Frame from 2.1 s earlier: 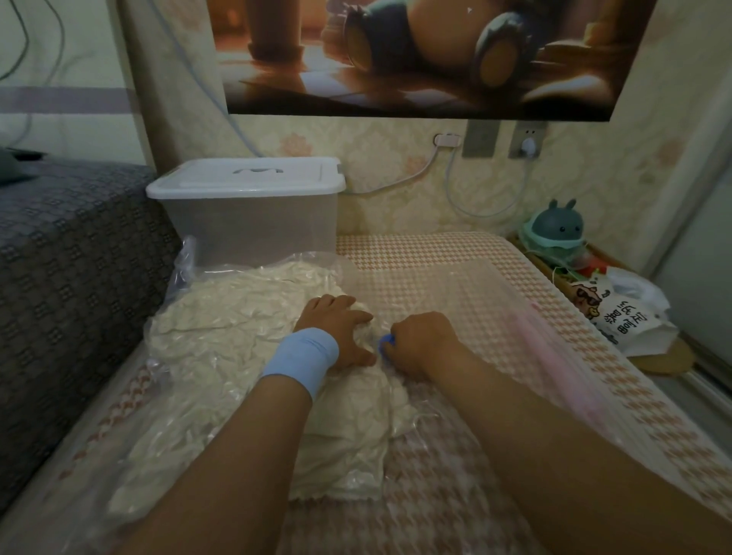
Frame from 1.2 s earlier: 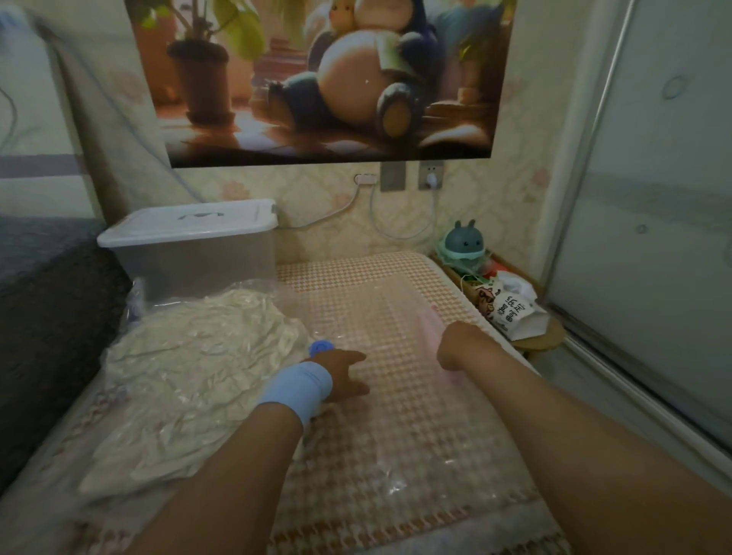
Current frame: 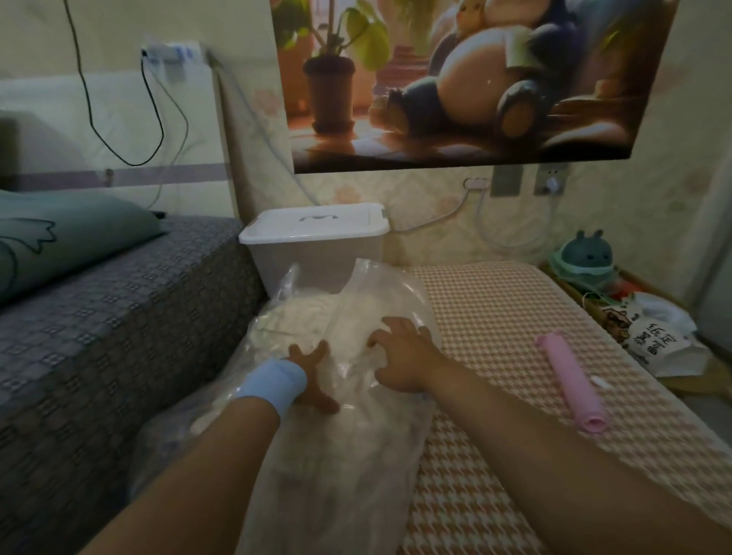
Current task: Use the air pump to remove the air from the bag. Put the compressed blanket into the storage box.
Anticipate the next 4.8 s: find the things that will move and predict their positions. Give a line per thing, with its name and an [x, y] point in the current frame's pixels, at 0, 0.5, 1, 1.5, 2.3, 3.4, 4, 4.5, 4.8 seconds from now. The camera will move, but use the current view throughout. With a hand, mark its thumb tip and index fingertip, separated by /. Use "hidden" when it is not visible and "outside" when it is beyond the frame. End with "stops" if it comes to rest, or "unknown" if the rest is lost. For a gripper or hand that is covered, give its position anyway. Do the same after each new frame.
clear vacuum bag with cream blanket: [320, 400] [347, 412] [405, 461] [408, 411] stops
translucent plastic storage box: [320, 261] [320, 261] [320, 261] [320, 261] [352, 277] [383, 280] [372, 270] [389, 257] [383, 258]
white box lid with grey handle: [317, 222] [317, 222] [317, 222] [317, 222] [347, 234] [363, 252] [374, 248] [409, 246] [407, 247]
left hand: [339, 407]/[324, 339] [352, 367]/[339, 323] [392, 404]/[385, 356] [352, 257]/[350, 235] [378, 244]/[370, 244] [432, 257]/[416, 239] [355, 257]/[337, 245] [325, 244]/[318, 240] [313, 245]/[310, 258]
right hand: [376, 373]/[367, 340] [383, 354]/[382, 317] [421, 387]/[410, 356] [382, 251]/[370, 239] [407, 264]/[390, 246] [441, 232]/[448, 225] [367, 255]/[372, 245] [338, 258]/[340, 243] [337, 259]/[338, 244]

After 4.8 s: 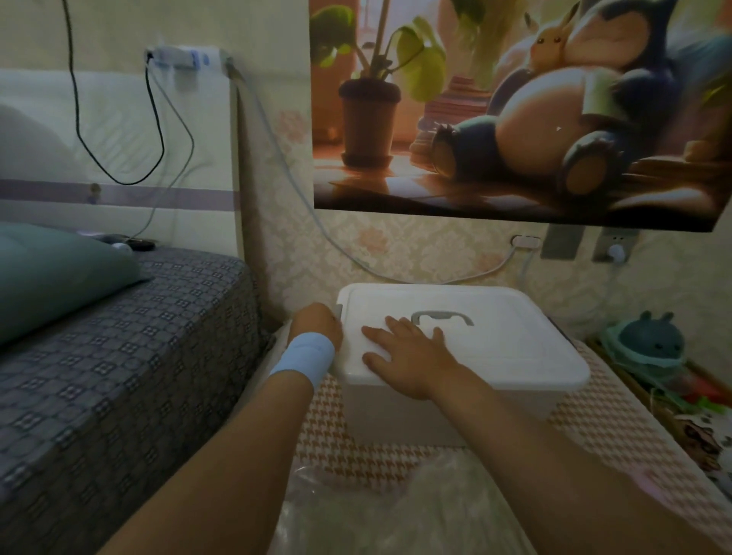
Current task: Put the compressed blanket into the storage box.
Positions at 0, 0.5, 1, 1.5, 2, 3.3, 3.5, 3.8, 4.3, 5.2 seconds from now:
clear vacuum bag with cream blanket: [406, 517] [406, 517] [406, 517] [406, 517] [406, 517] [406, 517] [406, 517] [406, 517] [420, 537] outside
white box lid with grey handle: [452, 330] [455, 330] [423, 331] [414, 330] [452, 288] [469, 303] [467, 300] [514, 306] [620, 393] [604, 409]
left hand: [332, 320]/[327, 333] [362, 337]/[334, 319] [400, 341]/[375, 323] [374, 322]/[314, 308] [344, 252]/[346, 234] [454, 319]/[425, 306] [460, 320]/[427, 297] [496, 295]/[472, 266] [636, 369]/[604, 344] [602, 550]/[582, 477]
right hand: [365, 351]/[365, 322] [381, 353]/[381, 325] [464, 354]/[476, 327] [496, 346]/[514, 333] [466, 342]/[482, 299] [544, 323]/[552, 294] [550, 319]/[561, 299] [611, 331]/[602, 332] [694, 403]/[707, 398] outside/[571, 532]

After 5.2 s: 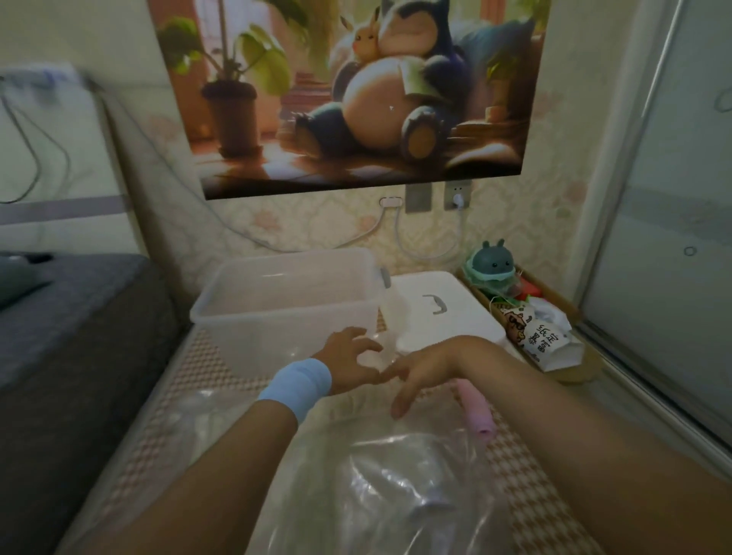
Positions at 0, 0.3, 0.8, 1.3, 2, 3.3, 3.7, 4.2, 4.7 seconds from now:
clear vacuum bag with cream blanket: [360, 463] [347, 464] [315, 441] [324, 413] [339, 404] [346, 392] [345, 374] [318, 377] [331, 385]
left hand: [381, 375]/[381, 344] [331, 489]/[321, 398] [225, 476]/[231, 435] [200, 550]/[205, 484] [91, 533]/[44, 539] outside/[277, 440] [280, 486]/[279, 426] [224, 299]/[235, 289] [270, 265]/[270, 270]
right hand: [388, 414]/[380, 378] [387, 428]/[370, 384] [304, 498]/[307, 418] outside/[225, 490] [198, 537]/[226, 478] [340, 529]/[326, 433] [356, 458]/[343, 422] [340, 294]/[327, 290] [329, 246]/[334, 245]

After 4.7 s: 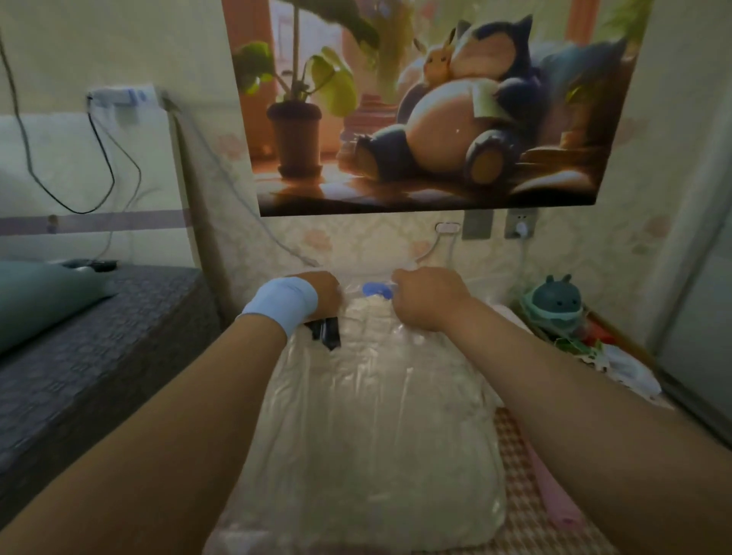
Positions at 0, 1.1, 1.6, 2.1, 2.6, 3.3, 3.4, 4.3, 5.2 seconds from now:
clear vacuum bag with cream blanket: [375, 423] [346, 465] [349, 484] [340, 350] [347, 255] [346, 281] [346, 281] [350, 310] [347, 339]
left hand: [331, 301]/[329, 305] [283, 442]/[266, 413] [284, 466]/[226, 463] [265, 335]/[246, 328] [304, 252]/[269, 238] [315, 277]/[271, 277] [316, 275]/[273, 278] [341, 333]/[351, 296] [344, 348]/[344, 344]
right hand: [397, 286]/[400, 284] [415, 440]/[429, 417] [390, 436]/[435, 416] [401, 298]/[453, 302] [386, 230]/[422, 224] [401, 256]/[417, 282] [400, 254]/[410, 288] [370, 324]/[372, 292] [361, 330]/[359, 325]

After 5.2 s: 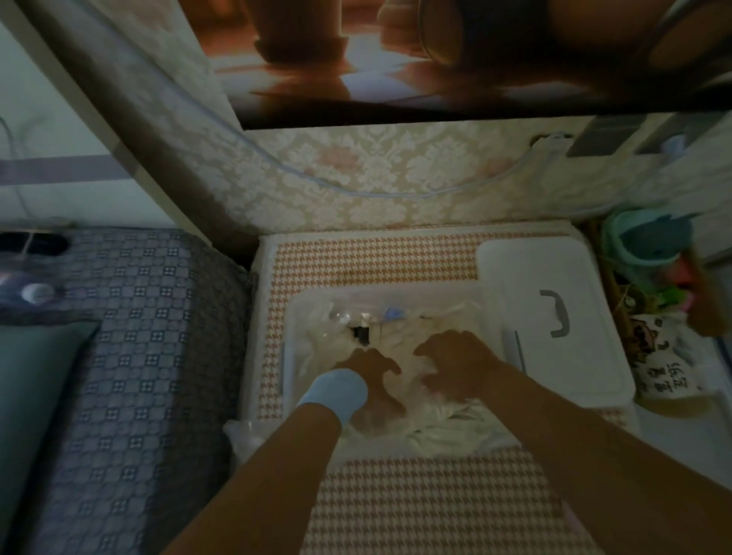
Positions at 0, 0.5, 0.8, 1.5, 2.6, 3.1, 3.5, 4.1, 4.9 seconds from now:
clear vacuum bag with cream blanket: [400, 378] [395, 372] [398, 367] [401, 372] [402, 365] [399, 362] [392, 365] [395, 369] [409, 372]
left hand: [401, 409]/[393, 364] [345, 422]/[352, 412] [356, 401]/[356, 403] [309, 428]/[311, 418] [446, 426]/[460, 369] [448, 418]/[452, 359] [357, 370]/[331, 314] [374, 369]/[370, 339] [311, 414]/[333, 346]
right hand: [419, 379]/[412, 347] [438, 428]/[413, 380] [429, 424]/[407, 380] [348, 438]/[340, 404] [479, 397]/[460, 362] [465, 372]/[459, 364] [411, 384]/[402, 317] [406, 399]/[403, 317] [353, 403]/[341, 369]

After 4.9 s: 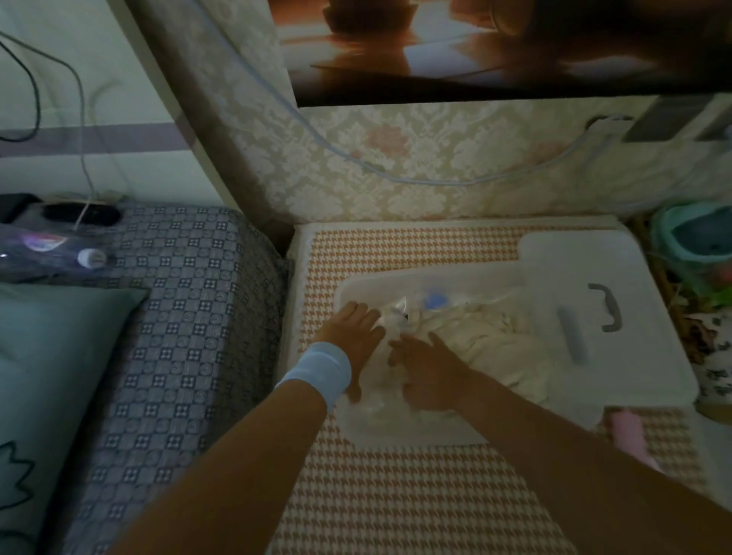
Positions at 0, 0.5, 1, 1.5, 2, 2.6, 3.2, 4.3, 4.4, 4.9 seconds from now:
white box lid with grey handle: [606, 314] [606, 314] [606, 314] [606, 314] [606, 314] [596, 306] outside [460, 362] [460, 358] [456, 349]
left hand: [359, 393]/[381, 325] [401, 377]/[415, 340] [501, 394]/[495, 326] [511, 421]/[525, 356] [663, 284]/[659, 272] [659, 362]/[651, 328] outside [486, 367]/[469, 317] [477, 370]/[471, 320] [456, 326]/[457, 303]
right hand: [402, 385]/[388, 350] [447, 407]/[456, 348] [521, 378]/[535, 334] [534, 381]/[543, 348] [691, 339]/[664, 328] [686, 369]/[685, 356] outside [572, 325]/[589, 281] [542, 340]/[550, 287] [500, 358]/[500, 305]

